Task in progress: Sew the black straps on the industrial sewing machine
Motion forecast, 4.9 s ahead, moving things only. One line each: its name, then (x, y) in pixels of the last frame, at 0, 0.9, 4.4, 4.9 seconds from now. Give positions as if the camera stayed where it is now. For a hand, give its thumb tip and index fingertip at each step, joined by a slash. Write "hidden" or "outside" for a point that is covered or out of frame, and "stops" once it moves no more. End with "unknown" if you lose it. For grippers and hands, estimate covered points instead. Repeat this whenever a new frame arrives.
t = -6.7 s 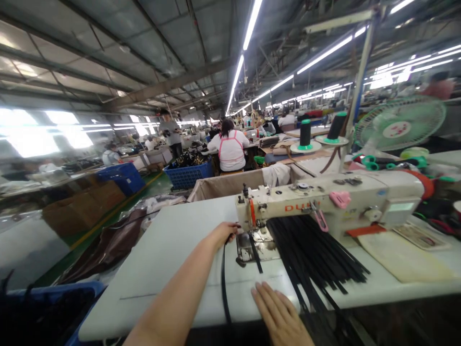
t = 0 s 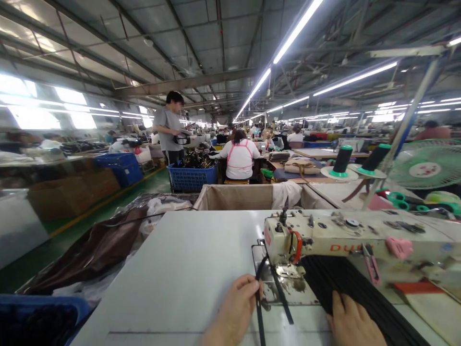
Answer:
long black strap: (259, 306) (256, 311) (258, 319) (259, 321)
left hand: (259, 282)/(258, 289) (255, 279)/(254, 285) (251, 279)/(254, 281) (250, 280)/(253, 281)

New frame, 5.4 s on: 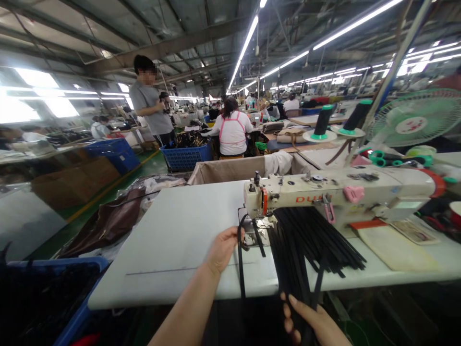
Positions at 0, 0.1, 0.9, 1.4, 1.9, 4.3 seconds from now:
long black strap: (240, 258) (240, 262) (250, 261) (248, 258) (249, 257) hidden
left hand: (241, 238)/(242, 234) (245, 240)/(246, 236) (257, 242)/(261, 235) (256, 242)/(258, 234) (257, 241)/(257, 232) unknown
right hand: (285, 295)/(283, 297) (285, 296)/(283, 298) (286, 295)/(287, 315) (283, 295)/(283, 315) (280, 294)/(280, 317) (272, 277)/(274, 298)

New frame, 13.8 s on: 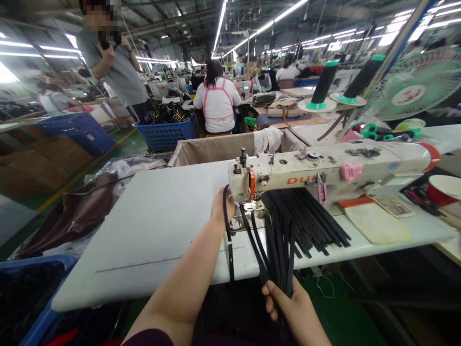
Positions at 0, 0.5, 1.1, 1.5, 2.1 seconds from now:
long black strap: (229, 236) (232, 235) (236, 228) stops
left hand: (234, 194)/(236, 190) (241, 220)/(245, 215) (241, 217)/(246, 213) stops

